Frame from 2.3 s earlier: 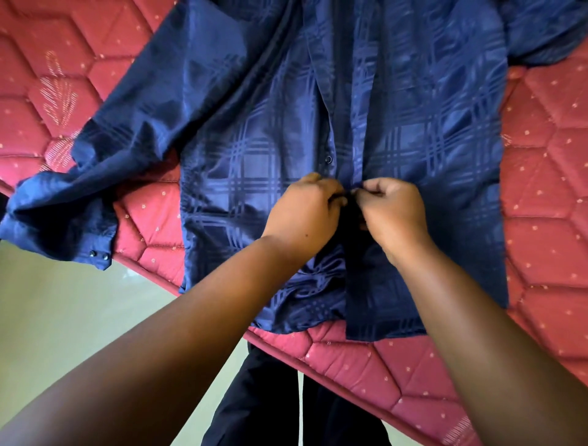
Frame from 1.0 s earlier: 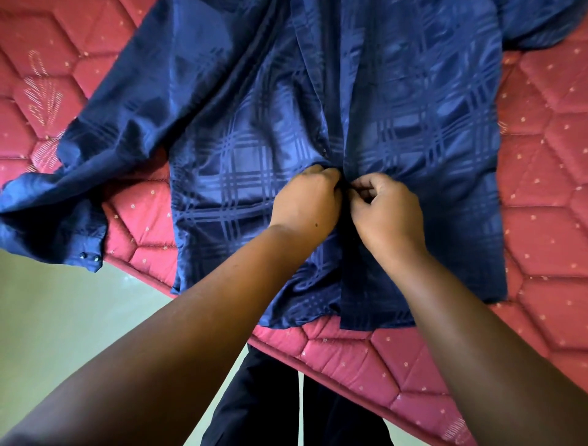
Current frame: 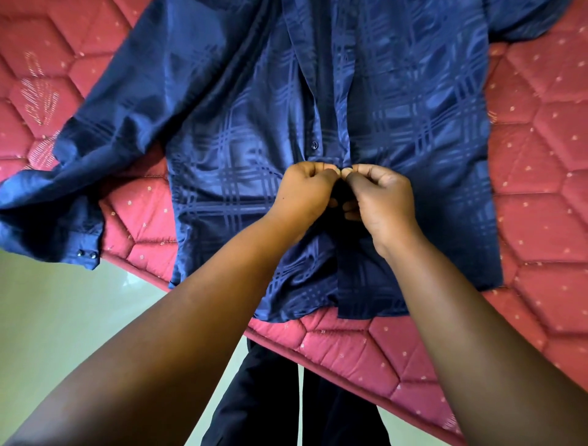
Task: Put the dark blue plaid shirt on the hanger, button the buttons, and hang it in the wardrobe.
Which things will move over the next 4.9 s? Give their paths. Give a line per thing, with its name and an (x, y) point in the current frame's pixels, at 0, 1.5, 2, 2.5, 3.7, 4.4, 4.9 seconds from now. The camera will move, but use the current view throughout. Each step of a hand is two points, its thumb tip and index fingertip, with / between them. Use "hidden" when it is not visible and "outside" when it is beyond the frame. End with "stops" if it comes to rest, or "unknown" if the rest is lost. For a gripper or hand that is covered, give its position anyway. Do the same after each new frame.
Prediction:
dark blue plaid shirt: (329, 103) (326, 103) (328, 109) (322, 112) (325, 91) stops
left hand: (333, 173)/(338, 184) (327, 165)/(324, 176) (326, 180)/(314, 173) (298, 155)/(306, 148) (330, 102)/(332, 104) (327, 109)/(330, 108) (333, 99)/(333, 102)
right hand: (346, 172)/(339, 175) (338, 176)/(331, 183) (345, 181)/(342, 186) (322, 136)/(326, 150) (338, 110)/(330, 116) (346, 118)/(344, 105) (350, 113)/(345, 105)

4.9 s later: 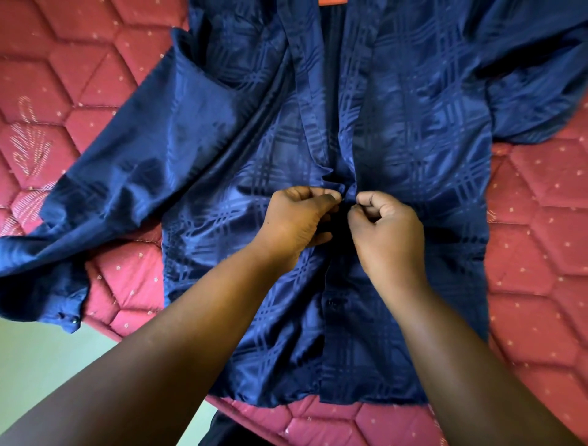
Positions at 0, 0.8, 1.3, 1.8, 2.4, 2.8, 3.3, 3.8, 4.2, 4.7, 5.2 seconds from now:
left hand: (340, 191)/(339, 196) (340, 192)/(342, 198) (338, 197)/(342, 200) (356, 189)/(342, 211) (331, 194)/(336, 207) (316, 192)/(314, 179) (325, 147)/(331, 143) (346, 148)/(336, 141) (335, 132)/(336, 142) (331, 133)/(320, 155) (329, 136)/(335, 137)
right hand: (355, 205)/(350, 194) (344, 200)/(344, 198) (346, 200)/(342, 202) (338, 198)/(337, 205) (347, 202)/(335, 205) (350, 191)/(350, 201) (339, 141)/(346, 132) (370, 135)/(374, 124) (355, 134)/(360, 117) (342, 127)/(354, 103) (335, 134)/(357, 118)

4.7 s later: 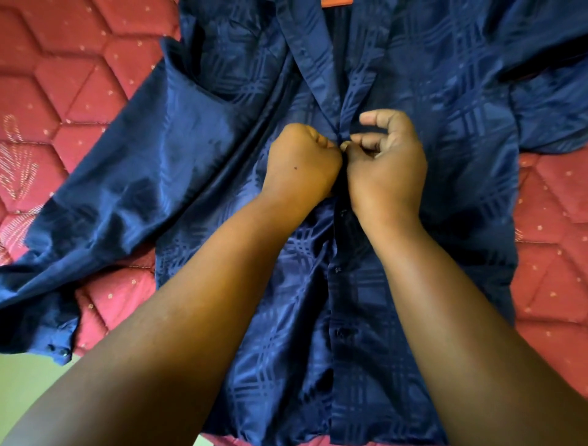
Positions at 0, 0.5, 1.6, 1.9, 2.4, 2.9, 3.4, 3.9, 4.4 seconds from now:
dark blue plaid shirt: (340, 198) (341, 204) (343, 202) (342, 205) (337, 211) (340, 213) (339, 201) (340, 202) (338, 196)
left hand: (336, 147)/(324, 171) (334, 151)/(341, 153) (341, 147)/(340, 149) (339, 155)/(340, 154) (337, 144)/(330, 159) (323, 150)/(324, 159) (333, 93)/(329, 73) (349, 109)/(351, 109) (317, 82)/(313, 99)
right hand: (348, 140)/(361, 114) (341, 148)/(365, 130) (355, 146)/(379, 145) (342, 151)/(382, 146) (341, 152)/(379, 152) (347, 164)/(368, 149) (326, 71)/(355, 94) (366, 116)/(370, 95) (380, 63)/(383, 67)

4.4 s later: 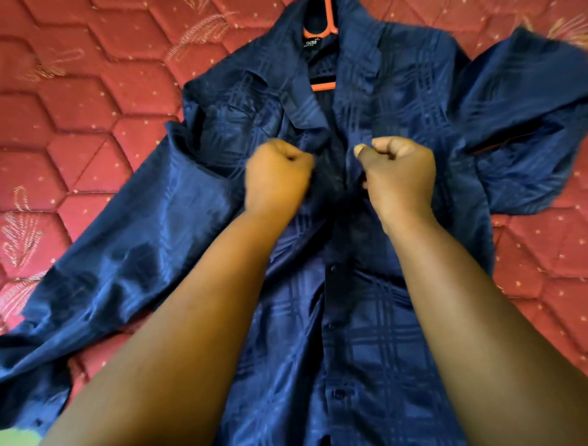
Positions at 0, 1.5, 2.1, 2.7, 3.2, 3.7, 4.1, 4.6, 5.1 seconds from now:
dark blue plaid shirt: (329, 257) (326, 240) stops
left hand: (305, 158)/(302, 171) (328, 154)/(333, 158) (330, 153)/(333, 159) (344, 145)/(326, 167) (316, 146)/(314, 163) (327, 160)/(326, 165) (319, 158)/(328, 163) (313, 145)/(326, 164) (327, 156)/(333, 162)
right hand: (360, 143)/(363, 144) (338, 160)/(333, 160) (345, 159)/(341, 165) (332, 159)/(330, 170) (324, 153)/(326, 169) (330, 164)/(329, 167) (322, 144)/(335, 166) (318, 157)/(319, 167) (333, 154)/(326, 162)

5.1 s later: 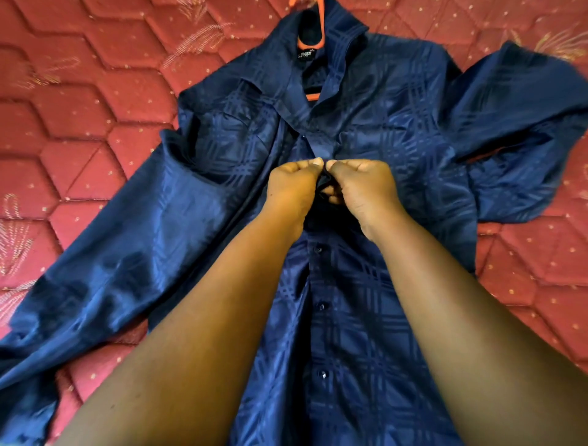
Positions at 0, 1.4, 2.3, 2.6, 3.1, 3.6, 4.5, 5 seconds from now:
left hand: (321, 165)/(328, 170) (334, 157)/(332, 159) (342, 158)/(336, 164) (334, 161)/(334, 161) (327, 162)/(330, 161) (328, 149)/(324, 155) (322, 166)/(316, 178) (319, 115)/(302, 86)
right hand: (328, 163)/(321, 171) (348, 155)/(345, 160) (346, 159)/(347, 162) (336, 156)/(338, 161) (338, 158)/(336, 160) (340, 153)/(335, 160) (361, 137)/(369, 149) (339, 115)/(354, 114)

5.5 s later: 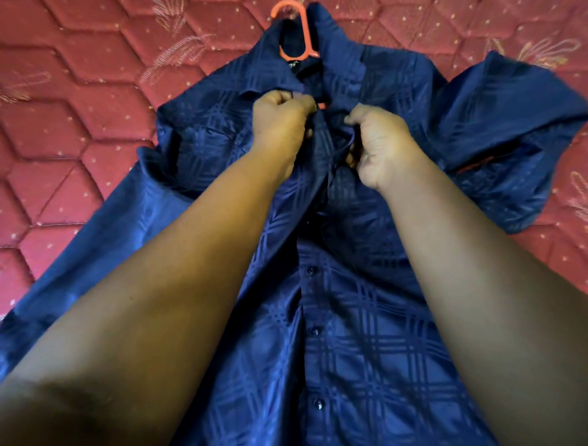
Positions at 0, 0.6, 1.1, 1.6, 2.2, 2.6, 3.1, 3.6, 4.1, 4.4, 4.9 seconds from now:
dark blue plaid shirt: (312, 269) (313, 269) (312, 267) (312, 268) (312, 269) (313, 269) (313, 269) (313, 260) (313, 276) (311, 415) hidden
orange plastic hanger: (300, 57) (300, 57) (300, 57) (300, 57) (300, 57) (300, 57) (300, 57) (292, 55) (303, 119) (307, 228) hidden
left hand: (312, 110)/(301, 108) (300, 118)/(301, 109) (300, 118)/(302, 121) (300, 119)/(305, 124) (303, 125)/(305, 122) (312, 113)/(300, 122) (299, 118)/(301, 130) (233, 65)/(196, 47) (239, 137)/(208, 152) (168, 206)/(139, 267) unknown
right hand: (339, 122)/(337, 119) (310, 110)/(316, 104) (313, 118)/(307, 124) (323, 121)/(317, 126) (310, 129)/(310, 127) (310, 127)/(309, 130) (306, 120)/(314, 138) (350, 42)/(346, 46) (363, 139)/(375, 120) (385, 253)/(376, 253) unknown

